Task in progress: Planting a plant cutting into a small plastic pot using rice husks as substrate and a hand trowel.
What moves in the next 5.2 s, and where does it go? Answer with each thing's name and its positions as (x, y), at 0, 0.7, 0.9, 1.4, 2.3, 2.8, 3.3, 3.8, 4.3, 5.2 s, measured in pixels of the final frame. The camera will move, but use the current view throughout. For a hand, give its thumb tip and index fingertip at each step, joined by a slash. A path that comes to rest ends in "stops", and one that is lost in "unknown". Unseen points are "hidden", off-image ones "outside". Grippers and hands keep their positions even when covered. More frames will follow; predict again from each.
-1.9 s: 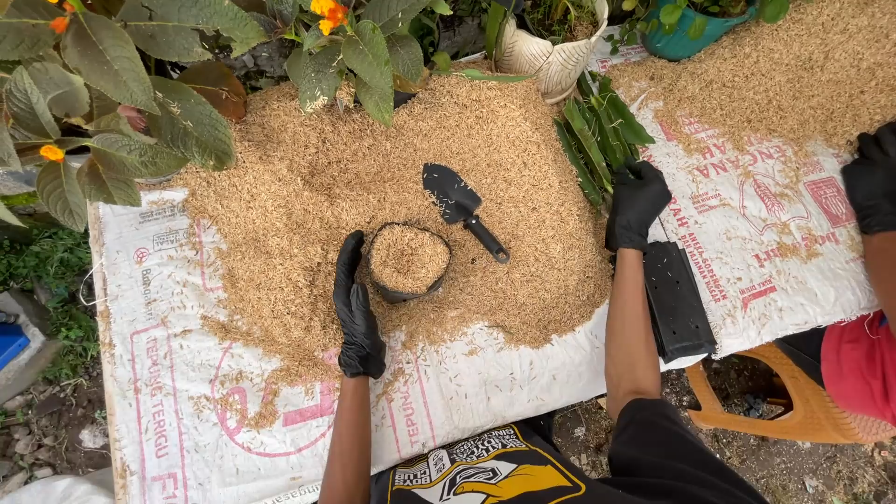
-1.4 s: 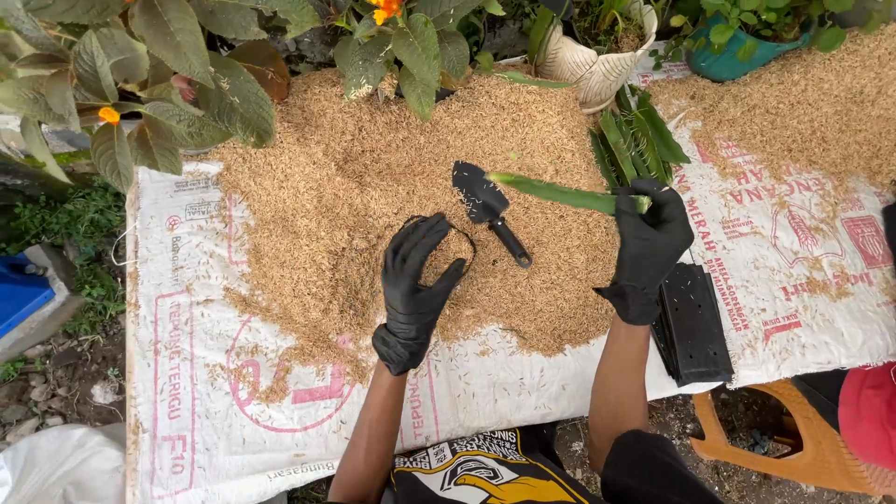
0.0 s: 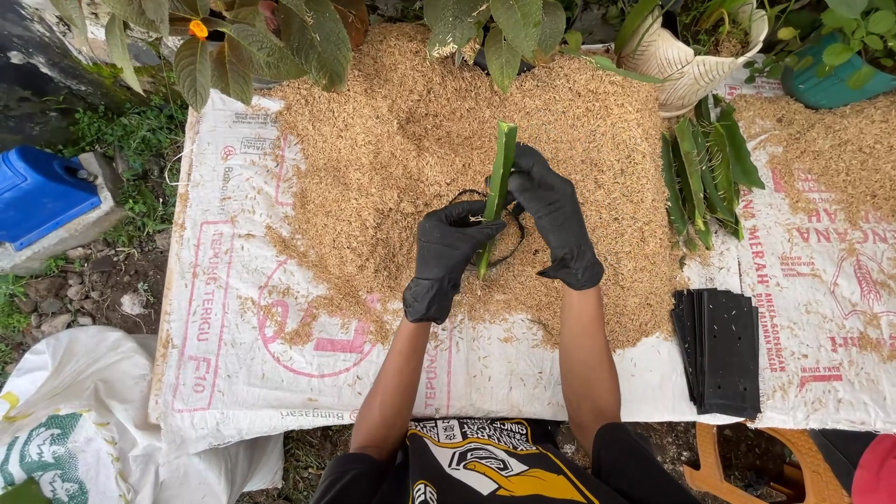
green cactus cutting: (497, 196) (494, 186) (485, 180) (516, 160) (496, 203) (476, 220) (480, 213) (486, 213) (479, 214) (477, 218)
left hand: (508, 224)/(491, 202) (492, 229)/(489, 212) (489, 216)/(494, 204) (484, 206)/(484, 189) (494, 281)/(439, 200) (499, 250)/(443, 192) (486, 274)/(442, 201) (483, 269)/(456, 208) (499, 269)/(445, 204) (496, 264)/(441, 204)
right hand: (502, 172)/(501, 146) (504, 160)/(498, 141) (504, 178)/(492, 162) (492, 181)/(500, 151) (478, 221)/(491, 191) (463, 238)/(473, 208) (479, 226)/(479, 196) (473, 238)/(479, 194) (467, 224)/(473, 205) (481, 228)/(477, 204)

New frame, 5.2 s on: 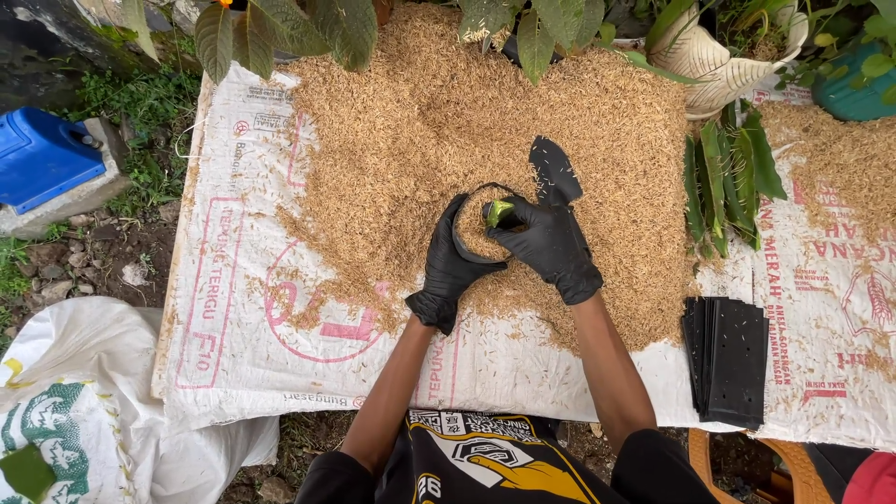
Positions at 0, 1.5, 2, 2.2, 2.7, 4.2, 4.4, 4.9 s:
black hand trowel: (561, 193) (567, 194) (541, 169) (531, 162) (607, 179) (579, 209) (579, 216) (564, 267)
left hand: (513, 261)/(461, 196) (511, 261)/(461, 197) (510, 259)/(462, 195) (509, 259)/(462, 196) (509, 260)/(463, 196) (520, 228)/(498, 186) (511, 227)/(492, 191) (448, 249)/(466, 229)
right hand: (504, 223)/(500, 198) (562, 207)/(582, 190) (580, 184)/(577, 163) (564, 174)/(557, 157) (627, 202)/(634, 175) (605, 232)/(615, 209) (619, 245)/(626, 219) (606, 285)/(607, 262)

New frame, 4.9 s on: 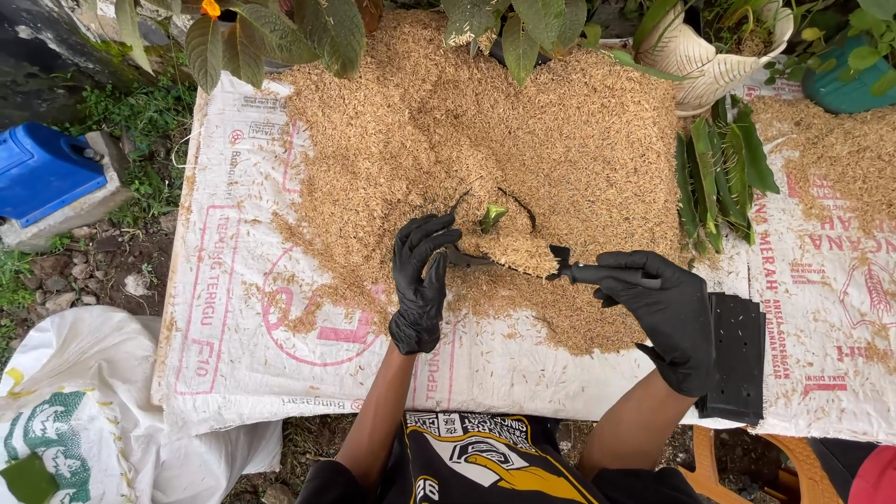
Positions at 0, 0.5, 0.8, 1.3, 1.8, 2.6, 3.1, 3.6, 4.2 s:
black hand trowel: (557, 265) (584, 238) (584, 215) (584, 254) (576, 217) (588, 193) (556, 191) (577, 260) (547, 255)
left hand: (441, 250)/(459, 230) (448, 238)/(467, 210) (464, 209)/(473, 182) (466, 229)/(474, 226) (470, 215)/(494, 200) (497, 222)/(488, 195) (495, 221)/(486, 200) (495, 221)/(483, 198) (492, 218)/(479, 197)
right hand: (599, 281)/(600, 259) (625, 264)/(636, 240) (620, 240)/(629, 221) (624, 275)/(628, 253) (618, 247)/(628, 215) (546, 204)/(556, 178) (523, 200)/(531, 177) (520, 255)/(531, 233) (508, 241)/(522, 220)

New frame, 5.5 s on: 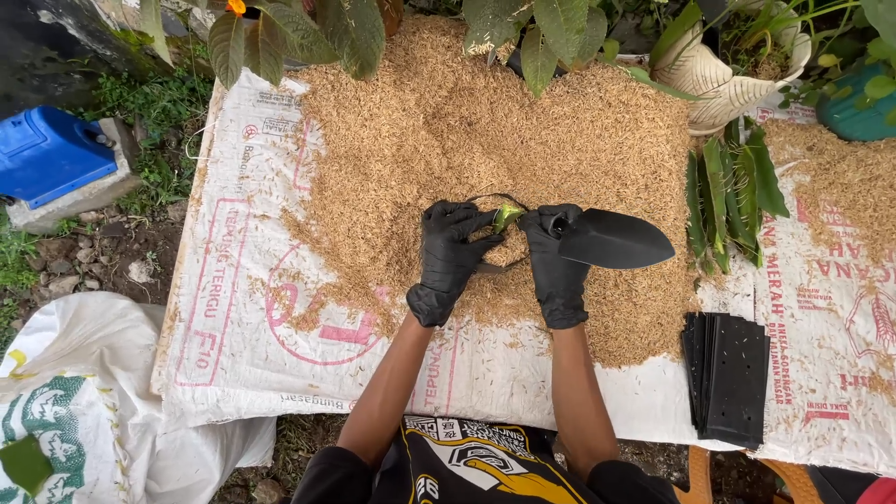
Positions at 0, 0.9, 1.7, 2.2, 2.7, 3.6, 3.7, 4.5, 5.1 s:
black hand trowel: (581, 234) (569, 285) (592, 242) (577, 211) (600, 250) (576, 269) (560, 274) (578, 238) (575, 203)
left hand: (502, 233)/(492, 211) (473, 213)/(453, 177) (493, 206)/(487, 168) (489, 201)/(492, 171) (489, 199)/(494, 176) (492, 243)/(446, 190) (486, 247)/(448, 191) (489, 212)/(486, 171) (503, 197)/(505, 165)
right hand: (574, 211)/(567, 216) (550, 251)/(554, 244) (536, 225)/(550, 204) (533, 203)/(533, 194) (538, 245)/(545, 235) (534, 249)/(542, 241) (513, 259)/(540, 241) (516, 218)/(540, 197) (517, 199)/(525, 190)

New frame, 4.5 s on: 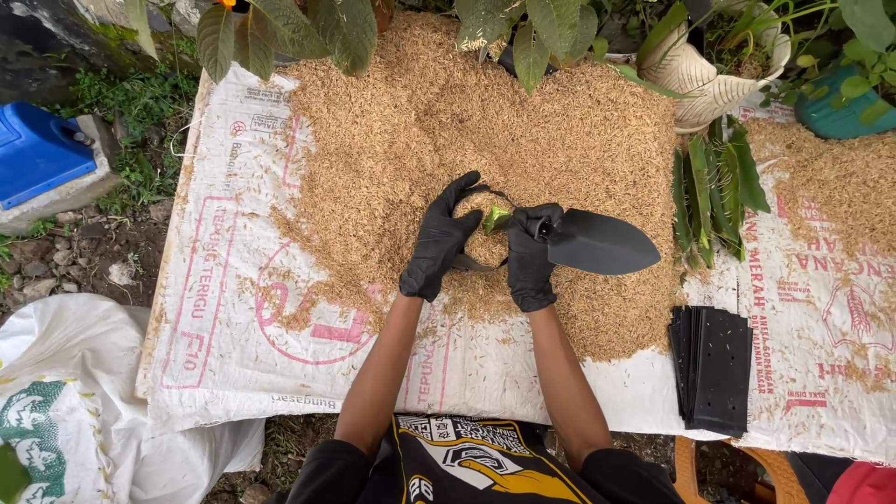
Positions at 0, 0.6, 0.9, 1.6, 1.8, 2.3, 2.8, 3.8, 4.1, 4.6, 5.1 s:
black hand trowel: (567, 237) (565, 202) (580, 221) (563, 226) (576, 273) (540, 275) (546, 281) (569, 210) (590, 234) (582, 250) (533, 267)
left hand: (480, 210)/(477, 170) (494, 196)/(495, 164) (489, 196)/(491, 164) (482, 214)/(484, 178) (481, 214)/(484, 180) (478, 215)/(477, 182) (481, 238)/(460, 189) (485, 212)/(489, 181) (482, 209)/(487, 182) (485, 210)/(487, 181) (483, 199)/(481, 177)
right hand: (506, 217)/(530, 196) (507, 198)/(515, 190) (520, 223)/(532, 199) (507, 214)/(521, 199) (516, 238)/(529, 227) (488, 246)/(497, 236) (497, 257)/(507, 244) (517, 208)/(520, 192) (537, 230)/(537, 213) (519, 235)/(546, 222) (483, 250)/(492, 243)

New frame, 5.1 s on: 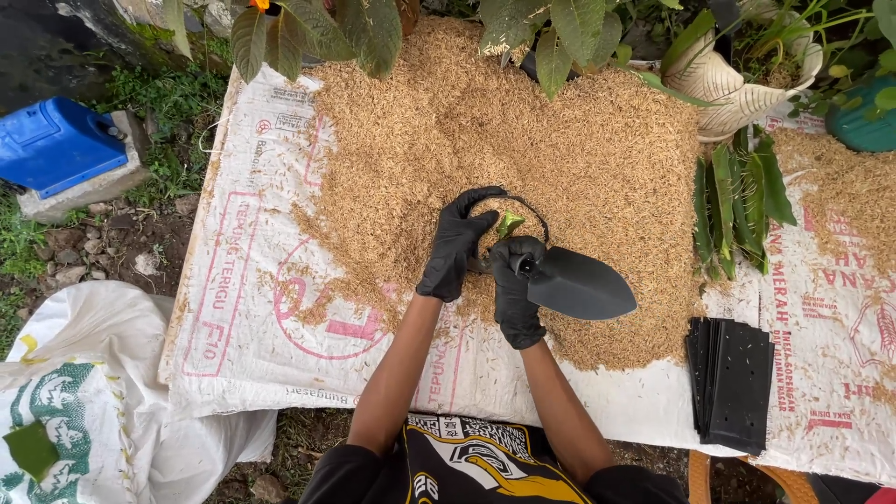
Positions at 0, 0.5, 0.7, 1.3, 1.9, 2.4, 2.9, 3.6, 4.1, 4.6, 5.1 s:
black hand trowel: (547, 274) (563, 277) (584, 267) (587, 250) (669, 185) (536, 193) (589, 219) (633, 202) (577, 195) (545, 178) (572, 208)
left hand: (500, 205)/(499, 182) (479, 232)/(474, 189) (483, 222)/(483, 186) (497, 202)/(504, 179) (471, 220)/(463, 181) (508, 273)/(473, 210) stops
right hand: (498, 255)/(507, 248) (515, 268)/(520, 255) (525, 256)/(533, 247) (516, 216)/(540, 231) (611, 190)/(620, 209) (541, 205)/(542, 182) (597, 229)/(598, 207) (641, 203)/(651, 202) (601, 206)/(612, 198) (564, 192)/(570, 182) (605, 227)/(610, 215)

